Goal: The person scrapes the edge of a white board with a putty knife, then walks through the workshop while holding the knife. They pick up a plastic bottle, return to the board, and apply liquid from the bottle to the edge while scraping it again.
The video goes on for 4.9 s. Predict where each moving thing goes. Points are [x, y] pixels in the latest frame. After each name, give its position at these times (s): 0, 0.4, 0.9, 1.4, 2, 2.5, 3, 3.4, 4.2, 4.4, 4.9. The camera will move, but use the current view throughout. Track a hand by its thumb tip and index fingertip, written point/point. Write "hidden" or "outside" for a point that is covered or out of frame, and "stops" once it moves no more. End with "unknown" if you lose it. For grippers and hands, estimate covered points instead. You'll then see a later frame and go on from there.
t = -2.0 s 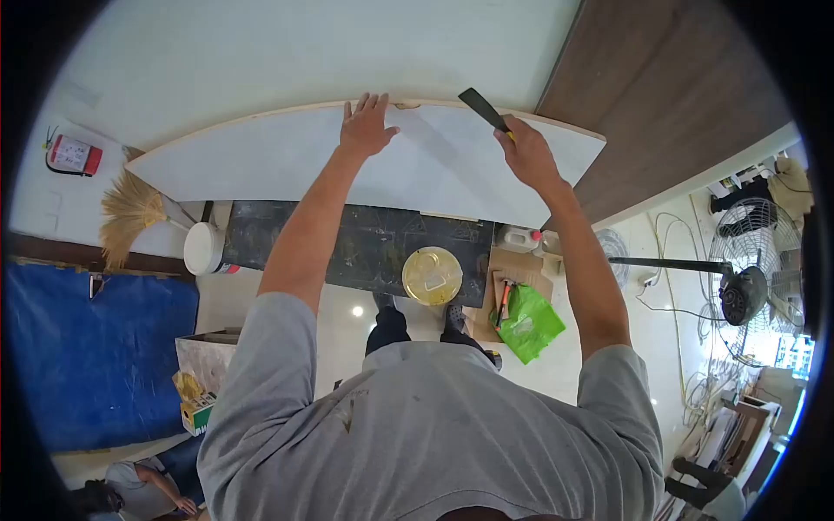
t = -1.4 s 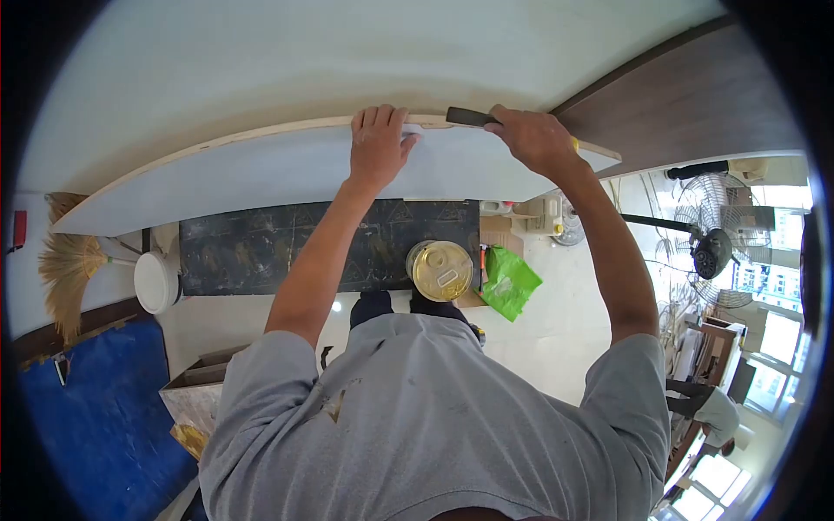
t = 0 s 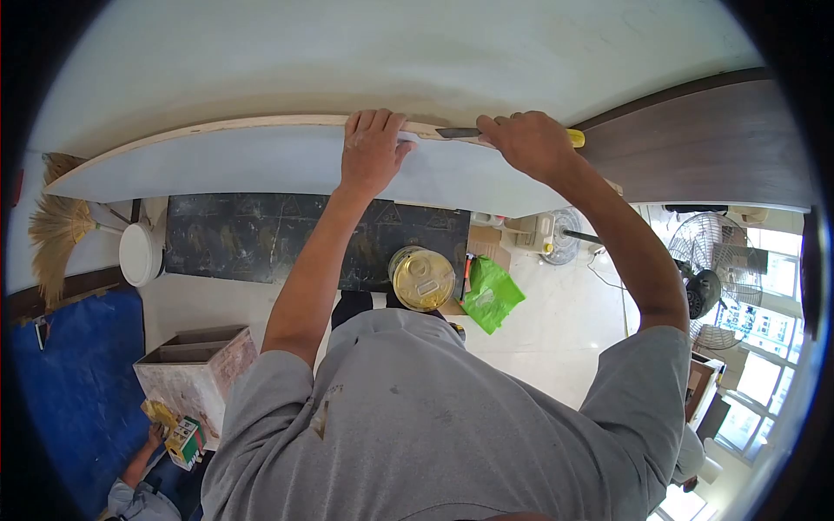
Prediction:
putty knife with yellow handle: [508, 134] [509, 135] [509, 133] [512, 134] [536, 144] [542, 150] [567, 163] [570, 168] [579, 173] [580, 171] [596, 163]
right hand: [490, 138]/[495, 127] [488, 139]/[497, 129] [498, 135]/[495, 128] [499, 138]/[497, 128] [522, 147]/[521, 135] [528, 152]/[530, 142] [550, 164]/[556, 155] [559, 166]/[557, 160] [566, 174]/[571, 167] [565, 172]/[570, 165] [595, 158]/[592, 151]

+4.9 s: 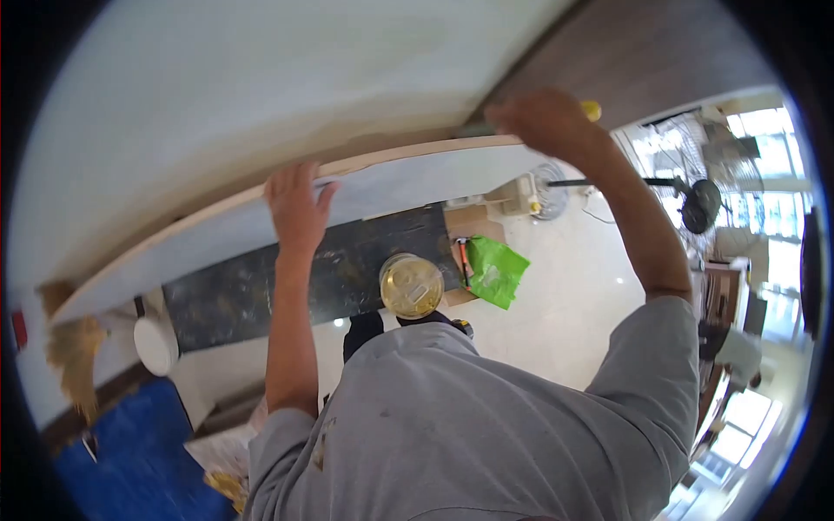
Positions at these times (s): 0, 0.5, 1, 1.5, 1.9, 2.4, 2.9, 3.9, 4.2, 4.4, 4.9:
putty knife with yellow handle: [525, 121] [617, 164] [594, 160] [576, 141] [573, 136] [567, 134] [563, 136] [587, 142] [570, 252] [457, 407] [467, 435]
left hand: [335, 183]/[316, 164] [409, 162]/[407, 130] [430, 145]/[444, 118] [426, 137]/[442, 111] [422, 132]/[436, 106] [425, 130]/[438, 105] [426, 132]/[435, 106] [557, 126]/[572, 116] [560, 127]/[575, 118] [557, 122]/[568, 113] [559, 121]/[562, 107]
right hand: [523, 116]/[516, 109] [614, 158]/[616, 157] [589, 142]/[583, 154] [572, 126]/[566, 136] [568, 121]/[563, 134] [563, 120]/[565, 118] [560, 124]/[558, 132] [587, 136]/[583, 139] [575, 242]/[569, 245] [462, 394]/[463, 392] [470, 428]/[468, 430]

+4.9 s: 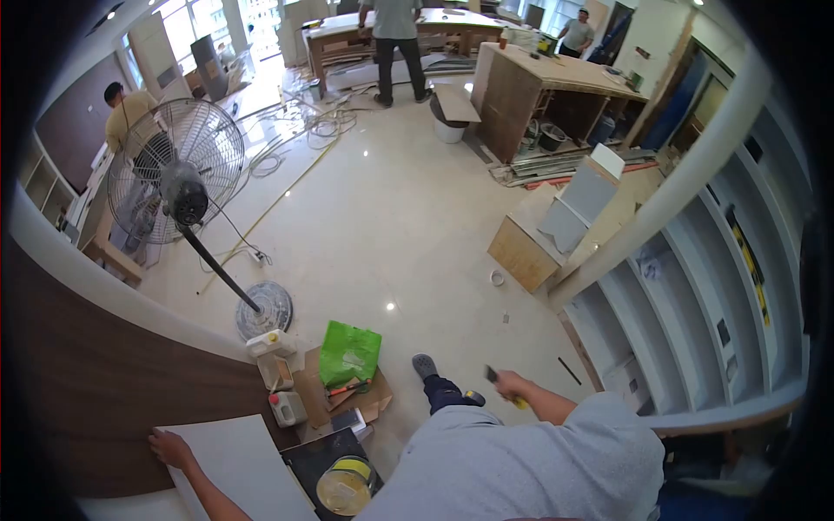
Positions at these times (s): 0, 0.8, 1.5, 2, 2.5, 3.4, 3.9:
putty knife with yellow handle: [506, 388] [478, 311] [399, 288] [310, 289] [263, 296] [158, 427] [170, 453]
left hand: [162, 434]/[153, 431] [171, 440]/[157, 438] [172, 440]/[163, 438] [178, 443]/[165, 444] [187, 452]/[170, 454] [201, 499]/[206, 516] unknown
right hand: [496, 387]/[499, 388] [469, 317]/[474, 315] [391, 291]/[393, 287] [306, 296]/[305, 296] [260, 302]/[261, 301] [166, 436]/[157, 438] [175, 456]/[169, 457]

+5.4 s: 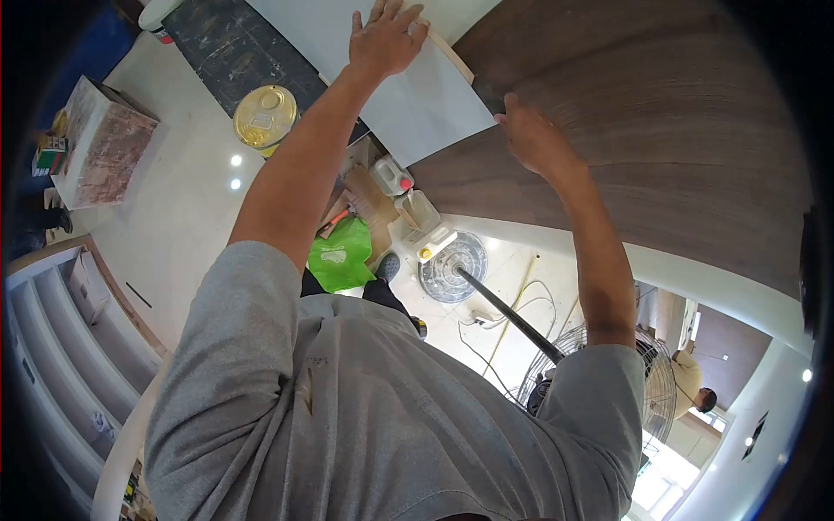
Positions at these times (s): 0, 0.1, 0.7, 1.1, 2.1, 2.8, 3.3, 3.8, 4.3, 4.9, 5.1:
putty knife with yellow handle: [512, 117] [512, 124] [498, 144] [477, 152] [489, 95] [494, 95] [507, 123] [508, 118] [562, 166] [454, 283] [447, 301]
right hand: [506, 118]/[515, 118] [505, 123]/[514, 124] [484, 145]/[500, 145] [464, 144]/[479, 145] [484, 92]/[493, 96] [491, 97]/[506, 97] [506, 122]/[517, 124] [509, 123]/[517, 118] [563, 165]/[567, 165] [448, 275]/[451, 277] [438, 296]/[444, 297]

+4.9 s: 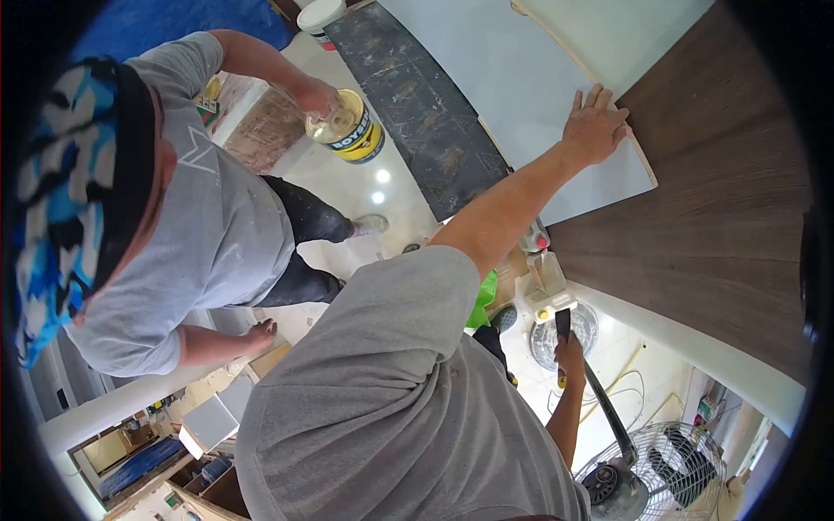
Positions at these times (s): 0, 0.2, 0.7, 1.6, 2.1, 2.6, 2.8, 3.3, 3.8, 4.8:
putty knife with yellow handle: [563, 345] [550, 362] [554, 361] hidden hidden [288, 210] [274, 244] [243, 297] [264, 406] [267, 452]
left hand: [626, 131]/[624, 109] [624, 129]/[622, 105] [624, 130]/[634, 117] [475, 220]/[470, 193] [330, 335]/[331, 338] [339, 384]/[348, 389] [361, 386]/[372, 388] [348, 413]/[360, 405] [411, 414]/[416, 409] [381, 484]/[388, 486]
right hand: [560, 336]/[562, 339] [544, 355]/[549, 357] [548, 351]/[551, 354] [537, 316]/[541, 320] [443, 248]/[447, 247] [294, 215]/[294, 210] [280, 245]/[279, 240] [246, 293]/[244, 289] [266, 406]/[262, 400] [265, 449]/[265, 445]

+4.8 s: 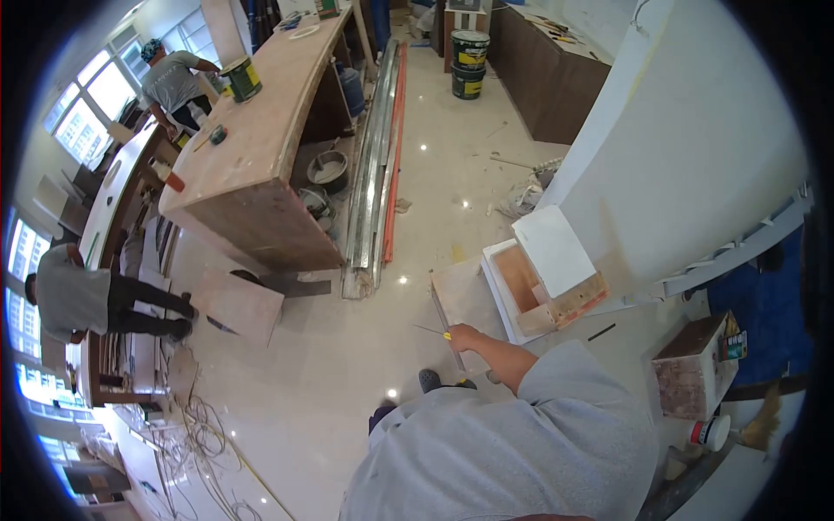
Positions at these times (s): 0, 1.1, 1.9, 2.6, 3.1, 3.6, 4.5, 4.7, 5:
putty knife with yellow handle: [443, 335] [472, 232] [494, 193] [487, 92] [476, 49] [450, 31] [438, 9] [435, 10] [431, 9]
left hand: [360, 475]/[357, 481] [346, 213]/[345, 216] [373, 137]/[371, 141] [380, 97]/[379, 98] [392, 89]/[392, 90] [385, 56]/[385, 58] [391, 24]/[392, 25] stops
right hand: [452, 342]/[454, 337] [463, 233]/[471, 240] [485, 196]/[492, 199] [482, 93]/[486, 95] [473, 51]/[474, 53] [447, 31]/[449, 32] [436, 9]/[438, 12] [433, 10]/[436, 12] [429, 10]/[430, 11]

